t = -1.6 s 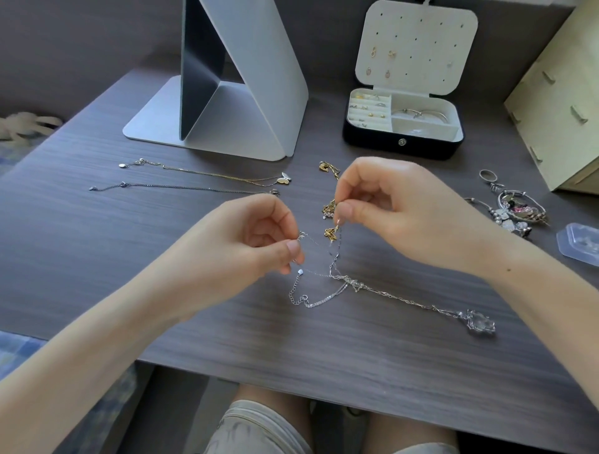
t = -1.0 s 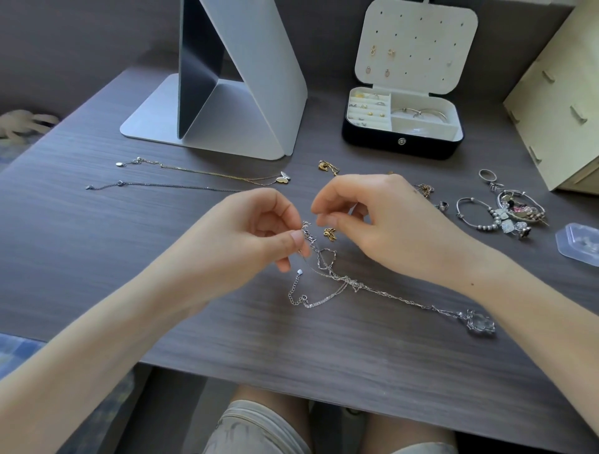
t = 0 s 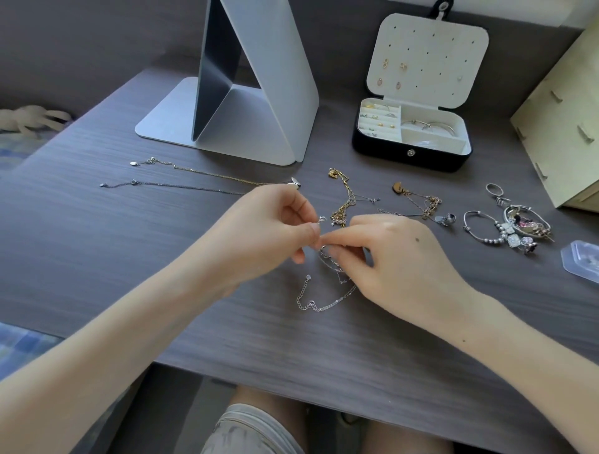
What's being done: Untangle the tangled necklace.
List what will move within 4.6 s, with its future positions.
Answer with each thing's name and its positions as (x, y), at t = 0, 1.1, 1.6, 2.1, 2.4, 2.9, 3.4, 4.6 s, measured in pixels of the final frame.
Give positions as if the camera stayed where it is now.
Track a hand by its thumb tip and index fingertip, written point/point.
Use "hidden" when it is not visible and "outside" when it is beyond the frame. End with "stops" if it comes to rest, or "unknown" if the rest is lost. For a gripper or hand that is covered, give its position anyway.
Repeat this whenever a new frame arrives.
tangled silver necklace with clear pendant: (341, 276) (360, 279) (367, 272) (365, 270) (367, 271) (367, 292) (375, 294) (386, 278)
left hand: (317, 226)/(315, 227) (291, 242)/(293, 238) (301, 255)/(301, 244) (309, 226)/(321, 221) (313, 245)/(319, 227) (372, 350)/(373, 346) (370, 288)/(374, 285) (384, 275)/(383, 284)
right hand: (331, 243)/(313, 250) (393, 199)/(395, 217) (410, 216)/(411, 203) (415, 221)/(416, 218) (403, 251)/(399, 249) (393, 310)/(408, 320) (404, 279)/(414, 294) (396, 273)/(400, 284)

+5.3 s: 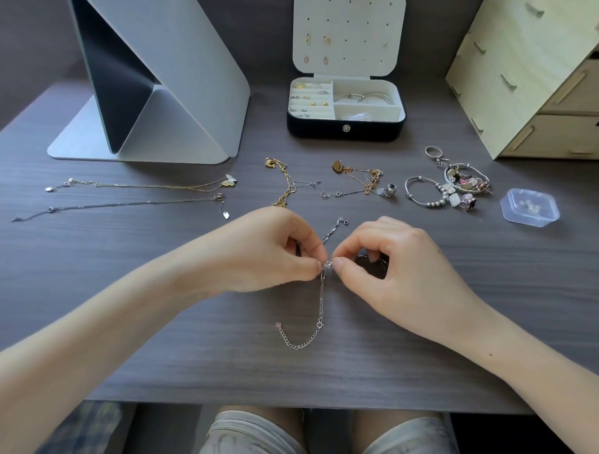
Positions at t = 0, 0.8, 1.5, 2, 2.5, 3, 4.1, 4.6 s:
tangled silver necklace with clear pendant: (327, 267) (328, 262) (327, 258) (335, 260) (333, 255) (333, 255) (332, 258) (335, 260)
left hand: (323, 264)/(327, 270) (324, 262)/(326, 266) (328, 264)/(320, 265) (331, 259)/(332, 262) (327, 249)/(329, 262) (324, 255)/(328, 263) (334, 257)/(335, 261) (336, 257)/(333, 265)
right hand: (333, 261)/(332, 269) (332, 254)/(339, 271) (337, 251)/(345, 262) (338, 248)/(339, 263) (339, 253)/(341, 267) (340, 250)/(341, 263) (333, 249)/(331, 259) (341, 246)/(343, 255)

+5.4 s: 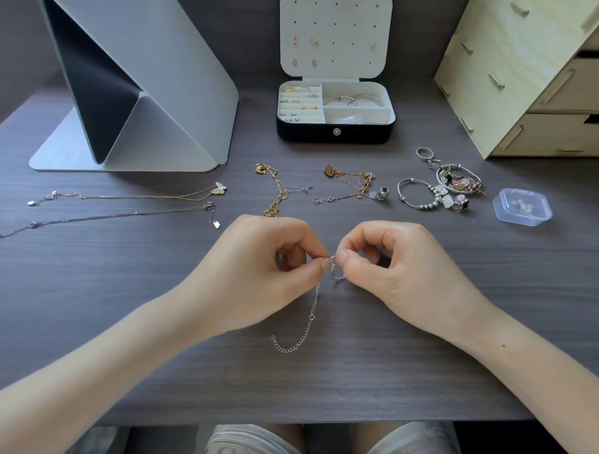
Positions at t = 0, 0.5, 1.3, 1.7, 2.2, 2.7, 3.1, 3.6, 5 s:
tangled silver necklace with clear pendant: (333, 266) (326, 263) (328, 254) (330, 255) (332, 252) (332, 250) (330, 259) (332, 259) (329, 255)
left hand: (327, 264)/(324, 269) (329, 251)/(320, 266) (317, 255)/(319, 264) (333, 256)/(333, 256) (330, 249)/(332, 261) (339, 246)/(332, 261) (329, 259)/(334, 268) (333, 262)/(336, 263) (315, 248)/(323, 257)

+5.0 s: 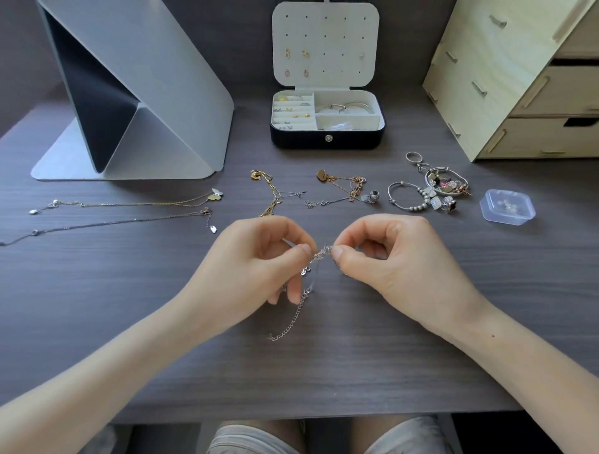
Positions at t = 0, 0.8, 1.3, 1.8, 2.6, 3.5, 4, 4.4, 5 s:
tangled silver necklace with clear pendant: (321, 256) (328, 264) (325, 273) (322, 258) (323, 256) (321, 251) (332, 253) (339, 253) (344, 254)
left hand: (308, 249)/(315, 258) (318, 255)/(318, 265) (313, 261)/(312, 262) (316, 259)/(312, 259) (317, 249)/(318, 258) (324, 231)/(318, 241) (340, 221)/(327, 228) (330, 236)/(324, 226) (353, 196)/(329, 236)
right hand: (321, 251)/(333, 262) (322, 257)/(329, 270) (326, 263)/(326, 271) (329, 251)/(331, 265) (329, 248)/(324, 262) (332, 260)/(336, 271) (340, 252)/(345, 264) (349, 244)/(351, 255) (353, 249)/(351, 257)

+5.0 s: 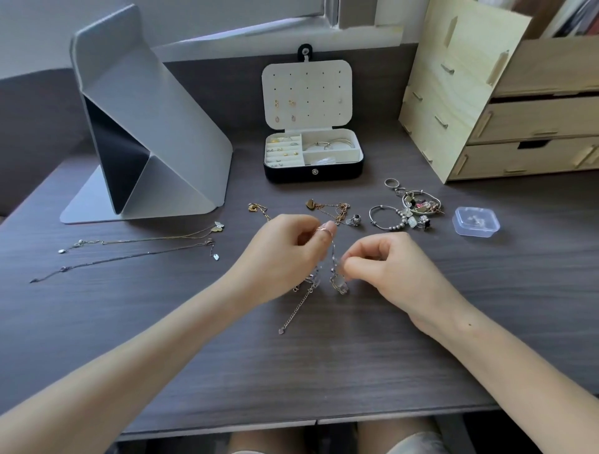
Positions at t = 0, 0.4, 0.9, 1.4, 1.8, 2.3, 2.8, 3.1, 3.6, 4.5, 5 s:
tangled silver necklace with clear pendant: (329, 271) (334, 268) (335, 262) (344, 260) (346, 263) (343, 262) (340, 262) (339, 264) (348, 278) (319, 305) (312, 298)
left hand: (333, 221)/(316, 257) (344, 214)/(336, 265) (336, 206)/(333, 257) (333, 198)/(346, 262) (332, 200)/(348, 264) (318, 202)/(346, 259) (317, 194)/(350, 255) (320, 196)/(345, 252) (325, 208)/(345, 257) (290, 347)/(284, 349) (285, 328)/(285, 335)
right hand: (337, 266)/(335, 274) (345, 265)/(342, 275) (346, 262)/(346, 270) (351, 263)/(355, 270) (354, 265)/(363, 266) (358, 274)/(369, 274) (358, 258)/(348, 246) (344, 252)/(349, 246) (369, 250)/(380, 239) (330, 279)/(330, 280) (318, 258)/(326, 262)

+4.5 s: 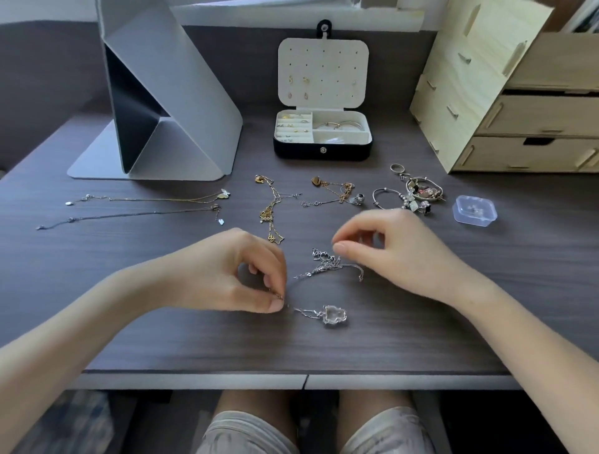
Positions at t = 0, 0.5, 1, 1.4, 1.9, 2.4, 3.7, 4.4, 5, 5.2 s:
tangled silver necklace with clear pendant: (318, 271) (313, 264) (317, 260) (323, 268) (325, 268) (342, 244) (331, 260) (331, 263) (334, 252) (332, 250)
left hand: (289, 306)/(282, 308) (286, 286)/(284, 294) (309, 245)/(330, 240) (317, 247)/(330, 249) (331, 242)/(327, 246) (320, 208)/(329, 220) (265, 211)/(268, 224) (259, 229)/(258, 236) (342, 254)/(329, 242) (325, 256)/(326, 247)
right hand: (331, 249)/(331, 250) (321, 229)/(329, 232) (330, 214)/(335, 218) (346, 287)/(350, 285) (346, 270)/(354, 272) (376, 224)/(385, 232) (350, 256)/(359, 262) (338, 230)/(347, 236) (330, 212)/(341, 217) (337, 206)/(346, 212)

